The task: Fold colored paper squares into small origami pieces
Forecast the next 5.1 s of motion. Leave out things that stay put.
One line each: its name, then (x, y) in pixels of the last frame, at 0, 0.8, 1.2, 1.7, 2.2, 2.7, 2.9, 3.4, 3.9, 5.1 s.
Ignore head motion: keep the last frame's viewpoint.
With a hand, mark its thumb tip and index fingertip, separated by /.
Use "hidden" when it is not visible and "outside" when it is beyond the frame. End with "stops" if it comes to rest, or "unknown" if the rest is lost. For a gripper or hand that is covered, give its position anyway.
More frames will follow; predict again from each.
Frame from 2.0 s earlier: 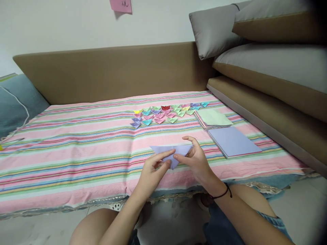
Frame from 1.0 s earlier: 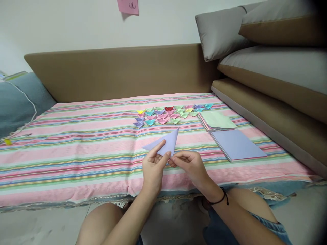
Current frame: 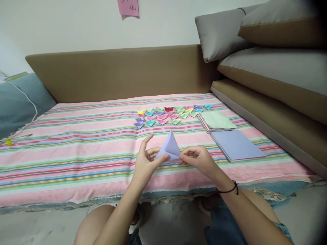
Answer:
folded lavender origami paper: (170, 149) (172, 161) (174, 161) (175, 162) (174, 156) (173, 157) (173, 157) (174, 157) (174, 158) (182, 163)
left hand: (169, 155)/(153, 135) (172, 164)/(167, 145) (172, 163)/(164, 145) (172, 164)/(166, 147) (171, 162)/(162, 149) (171, 160)/(161, 150) (171, 159)/(162, 152) (175, 159)/(164, 151) (173, 157)/(161, 149) (170, 167)/(165, 161)
right hand: (179, 157)/(179, 161) (173, 163)/(173, 155) (176, 163)/(178, 159) (178, 164)/(180, 160) (174, 165)/(176, 156) (175, 157)/(180, 146) (176, 155)/(178, 152) (176, 156)/(179, 157) (176, 155)/(177, 153) (181, 160)/(180, 155)

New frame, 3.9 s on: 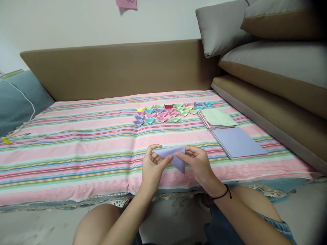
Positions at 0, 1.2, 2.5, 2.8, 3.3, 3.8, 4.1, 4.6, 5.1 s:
folded lavender origami paper: (174, 157) (182, 161) (183, 162) (180, 170) (177, 171) (179, 165) (180, 167) (180, 170) (186, 163)
left hand: (173, 155)/(160, 148) (170, 165)/(165, 159) (167, 163)/(159, 150) (177, 168)/(172, 159) (176, 162)/(165, 152) (177, 164)/(165, 151) (179, 164)/(173, 158) (178, 160)/(175, 165) (176, 163)/(173, 168)
right hand: (176, 153)/(177, 151) (181, 158)/(180, 153) (182, 159)/(180, 150) (177, 167)/(175, 157) (174, 169)/(174, 159) (176, 159)/(177, 159) (177, 158)/(180, 163) (177, 160)/(179, 162) (183, 155)/(186, 158)

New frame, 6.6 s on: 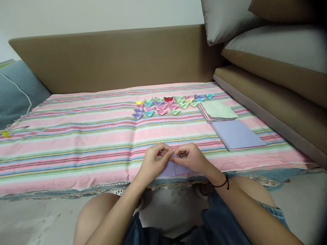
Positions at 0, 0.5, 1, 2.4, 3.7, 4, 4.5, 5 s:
folded lavender origami paper: (174, 167) (177, 160) (176, 160) (180, 156) (169, 147) (166, 151) (170, 149) (169, 163)
left hand: (174, 151)/(174, 154) (172, 149)/(173, 154) (172, 149)/(173, 155) (174, 149)/(174, 154) (169, 144)/(166, 143) (167, 146)/(164, 144) (161, 140)/(166, 141) (173, 153)/(166, 143)
right hand: (170, 157)/(175, 163) (173, 153)/(174, 157) (174, 152)/(174, 157) (177, 149)/(177, 153) (176, 142)/(178, 144) (174, 148)/(175, 146) (175, 145)/(175, 144) (170, 152)/(171, 155)

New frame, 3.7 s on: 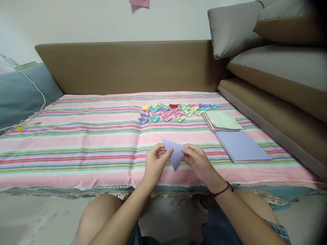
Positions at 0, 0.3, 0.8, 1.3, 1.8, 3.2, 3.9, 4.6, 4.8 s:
folded lavender origami paper: (174, 152) (171, 156) (175, 155) (173, 168) (175, 168) (175, 152) (181, 149) (188, 158) (188, 159)
left hand: (175, 150)/(172, 149) (172, 152)/(170, 149) (168, 146)/(172, 147) (178, 159)/(172, 149) (172, 152)/(160, 142) (176, 154)/(175, 144) (178, 157)/(180, 147) (178, 160)/(180, 154) (177, 159)/(178, 154)
right hand: (182, 148)/(183, 151) (179, 154)/(180, 153) (180, 152)/(180, 151) (175, 158)/(175, 161) (176, 158)/(176, 162) (179, 152)/(175, 146) (179, 152)/(176, 146) (182, 154)/(179, 152) (183, 151)/(179, 151)

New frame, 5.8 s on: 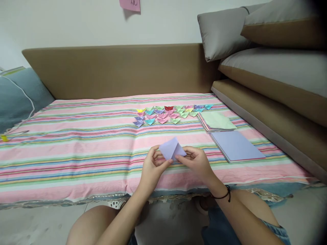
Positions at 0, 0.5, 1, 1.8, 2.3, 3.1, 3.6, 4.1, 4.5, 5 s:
folded lavender origami paper: (172, 149) (169, 170) (168, 166) (172, 162) (171, 162) (175, 159) (172, 157) (175, 162) (176, 166) (173, 175)
left hand: (172, 160)/(164, 147) (168, 163)/(166, 148) (164, 156)/(159, 151) (170, 162)/(163, 151) (170, 160)/(164, 152) (172, 160)/(164, 150) (169, 157)/(156, 151) (178, 168)/(170, 159) (174, 163)/(174, 163) (173, 162)/(175, 165)
right hand: (176, 156)/(175, 156) (177, 171)/(173, 173) (173, 171)/(171, 156) (175, 161)/(177, 161) (172, 167)/(170, 162) (175, 160)/(178, 165) (183, 153)/(184, 156) (176, 158)/(179, 160) (176, 162)/(178, 162) (172, 165)/(172, 170)

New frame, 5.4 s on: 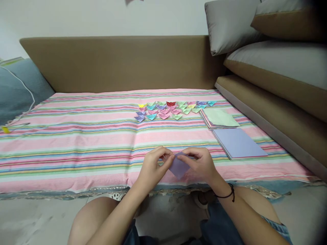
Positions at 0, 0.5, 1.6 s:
folded lavender origami paper: (178, 166) (181, 171) (174, 160)
left hand: (174, 156)/(175, 160) (176, 161)/(176, 160) (165, 151)/(164, 155)
right hand: (178, 156)/(179, 159) (177, 160)/(178, 164) (190, 149)/(189, 152)

